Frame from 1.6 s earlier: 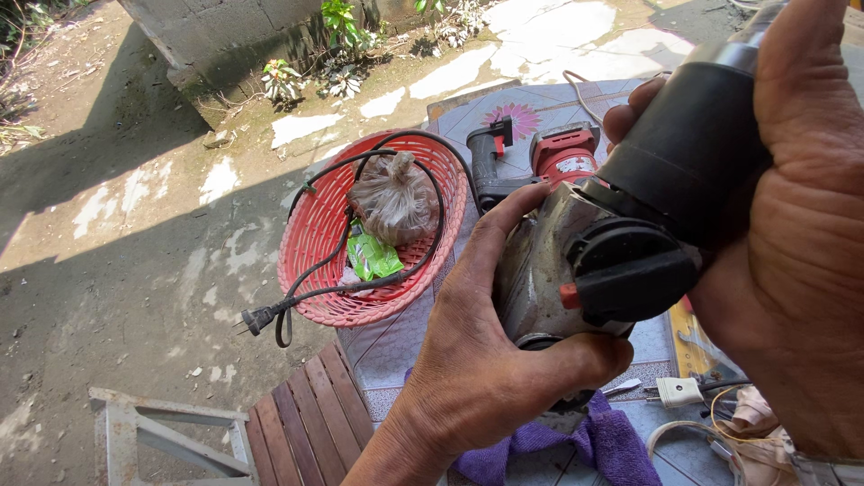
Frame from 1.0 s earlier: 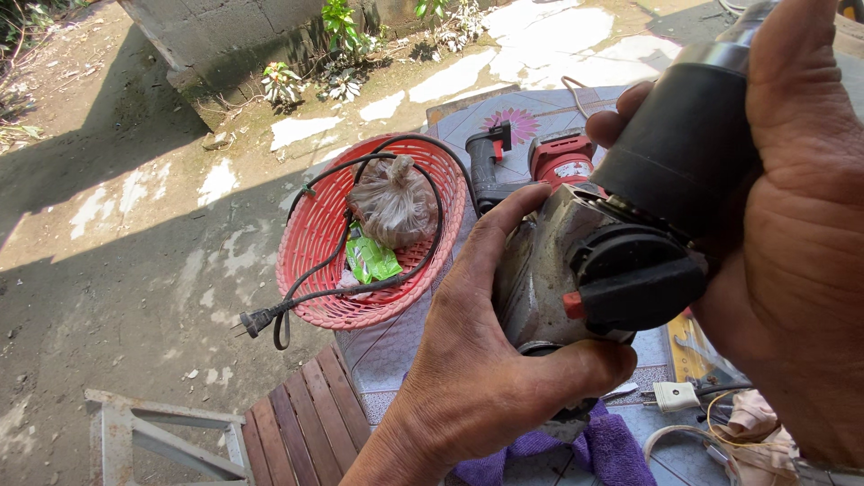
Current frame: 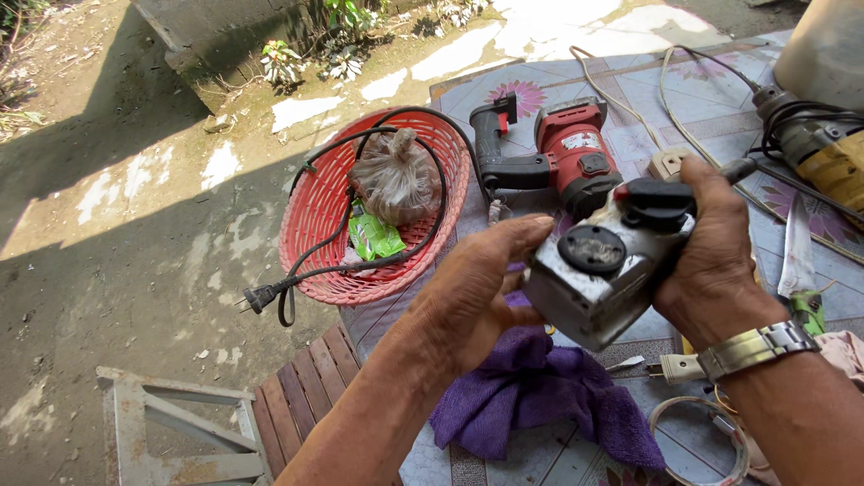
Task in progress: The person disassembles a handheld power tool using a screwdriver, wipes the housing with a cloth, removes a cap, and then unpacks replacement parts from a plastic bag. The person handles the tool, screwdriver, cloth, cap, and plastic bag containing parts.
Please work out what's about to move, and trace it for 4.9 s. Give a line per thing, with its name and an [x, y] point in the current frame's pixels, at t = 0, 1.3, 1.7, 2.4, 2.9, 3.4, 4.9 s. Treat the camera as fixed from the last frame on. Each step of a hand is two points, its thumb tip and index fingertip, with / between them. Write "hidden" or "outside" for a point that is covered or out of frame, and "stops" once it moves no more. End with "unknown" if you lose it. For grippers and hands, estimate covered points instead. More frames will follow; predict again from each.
silver and black rotary hammer gearbox housing: [624, 250] [618, 288] [616, 287] [619, 282] stops
round black cap: [591, 250] [561, 291] [557, 293] [561, 289] [565, 279] [565, 280] [572, 275]
left hand: [546, 219]/[567, 233] [566, 308]/[555, 267] [574, 307]/[547, 277] [582, 307]/[554, 274] [583, 298]/[560, 256] [532, 273]/[546, 258] [584, 292]/[557, 262]
right hand: [689, 155]/[650, 169] [662, 224]/[677, 231] [654, 225]/[661, 234] [649, 223]/[654, 239] [647, 228]/[648, 240] [641, 229]/[642, 240] [644, 228]/[648, 250]

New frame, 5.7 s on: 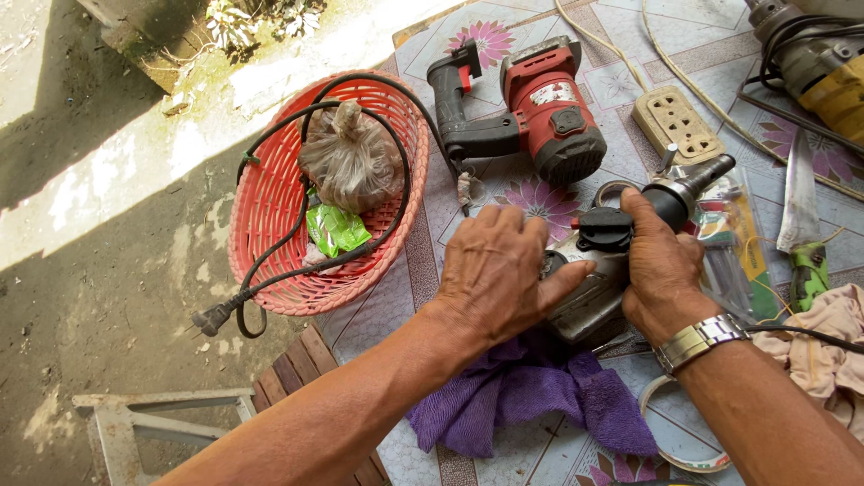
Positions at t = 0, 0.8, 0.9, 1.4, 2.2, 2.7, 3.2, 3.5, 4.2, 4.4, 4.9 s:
silver and black rotary hammer gearbox housing: [607, 257] [607, 256] [607, 256] [603, 257] [604, 258] [613, 267] [619, 272] [620, 272] [627, 270] [619, 273] [619, 277]
round black cap: [552, 265] [548, 271] [548, 278] [546, 270] [507, 245] [499, 255] [474, 243] [499, 220] stops
left hand: [585, 276]/[530, 244] [574, 293]/[561, 243] [564, 302]/[571, 252] [568, 289]/[561, 241] [495, 231]/[513, 239] [480, 245]/[509, 255] [449, 233]/[480, 242] [488, 208]/[490, 214] [478, 278]/[476, 254] [500, 266]/[494, 247] [499, 250]/[504, 234]
right hand: [632, 192]/[637, 217] [633, 195]/[637, 217] [633, 195]/[636, 216] [629, 195]/[635, 222] [633, 195]/[633, 211] [636, 205]/[632, 212] [640, 209]/[635, 216] [645, 211]/[634, 219] stops

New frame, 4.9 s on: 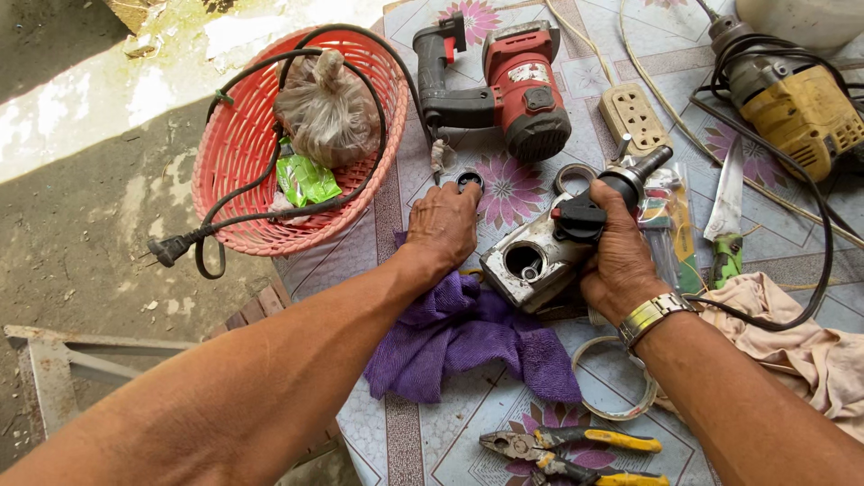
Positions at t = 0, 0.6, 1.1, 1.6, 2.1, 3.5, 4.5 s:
silver and black rotary hammer gearbox housing: [567, 240] [568, 240] [568, 238] [571, 232] [570, 231] [603, 244] [602, 247]
purple cloth: [459, 333] [459, 335] [455, 327] [418, 315] stops
left hand: [462, 212]/[469, 198] [457, 190]/[443, 188] [426, 184]/[430, 195] [560, 313]/[498, 229] [539, 301]/[501, 251] [589, 334]/[515, 250] [591, 338]/[521, 244]
right hand: [597, 183]/[579, 195] [595, 182]/[581, 195] [595, 181]/[582, 194] [598, 175]/[574, 194] [602, 167]/[583, 184] [695, 179]/[619, 182] [684, 171]/[606, 180]

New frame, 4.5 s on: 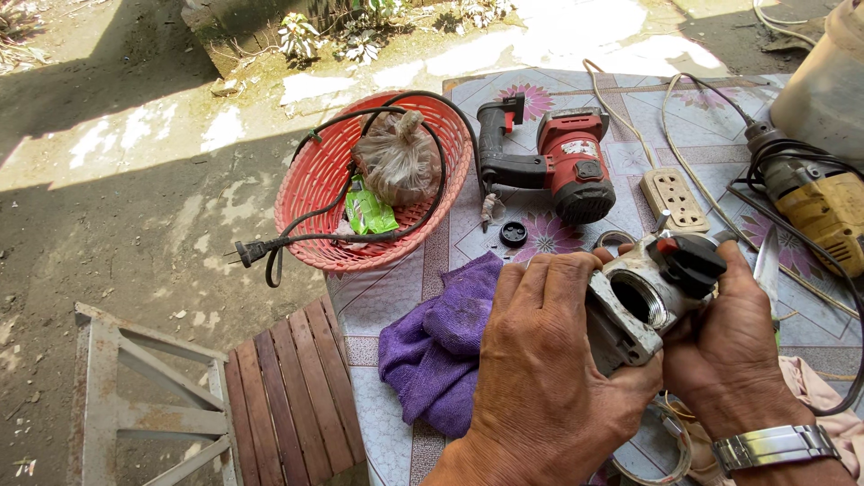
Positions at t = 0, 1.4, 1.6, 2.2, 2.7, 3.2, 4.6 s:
silver and black rotary hammer gearbox housing: [657, 286] [630, 268] [616, 281] [600, 299] [610, 295] [616, 289] [595, 307]
left hand: [651, 350]/[598, 262] [594, 327]/[555, 256] [580, 330]/[546, 265] [573, 340]/[535, 280] [618, 277]/[609, 244] [624, 271]/[610, 251] [618, 259]/[578, 253]
right hand: [730, 237]/[659, 236] [726, 193]/[665, 210] [702, 202]/[658, 216] [660, 225]/[643, 242] [665, 223]/[638, 248] [672, 221]/[637, 249] [649, 231]/[617, 256]

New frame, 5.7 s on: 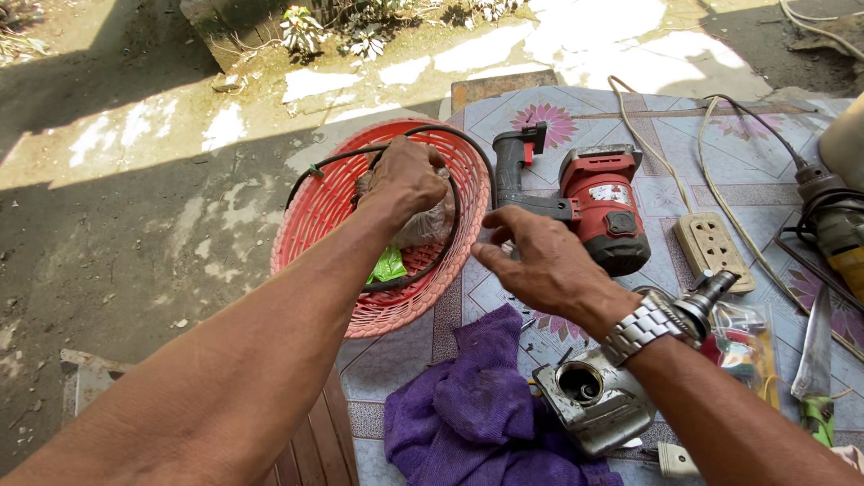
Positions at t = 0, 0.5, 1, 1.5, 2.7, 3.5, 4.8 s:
translucent plastic bag of parts: [412, 209] [407, 181] [482, 271] [594, 386] [562, 409] [560, 421] [561, 412]
left hand: [422, 189]/[440, 169] [375, 110]/[380, 111] [457, 104]/[469, 106] [563, 208]/[569, 208] [553, 310]/[544, 300] [555, 315]/[550, 302] [541, 266]/[524, 271]
right hand: [477, 251]/[491, 226] [437, 280]/[452, 237] [502, 429]/[523, 375] [556, 473]/[567, 433] [560, 320]/[559, 287] [567, 326]/[551, 313] [568, 352]/[579, 330]

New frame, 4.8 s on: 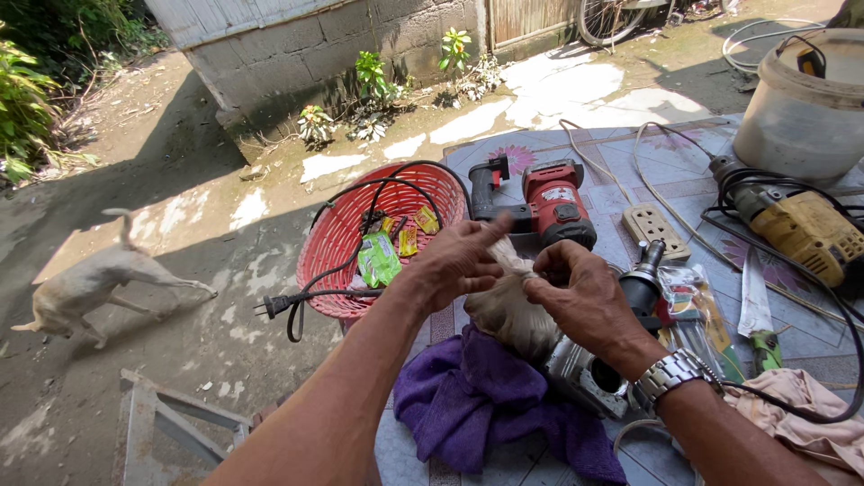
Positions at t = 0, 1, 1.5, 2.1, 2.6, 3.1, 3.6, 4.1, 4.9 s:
translucent plastic bag of parts: [513, 305] [510, 301] [508, 293] [526, 291] [520, 288] [521, 295] [532, 284] [527, 263] [557, 273]
left hand: [502, 227]/[493, 241] [497, 218]/[489, 217] [524, 159]/[528, 154] [493, 247]/[482, 224] [482, 244]/[477, 248] [477, 249]/[475, 248] [478, 229]/[478, 212] [432, 189]/[443, 190] [533, 236]/[531, 236]
right hand: [524, 280]/[533, 269] [535, 269]/[534, 265] [516, 270]/[526, 247] [527, 256]/[530, 249] [552, 250]/[549, 238] [535, 261]/[539, 237] [589, 212]/[596, 205] [645, 199]/[658, 193] [634, 199]/[638, 202]

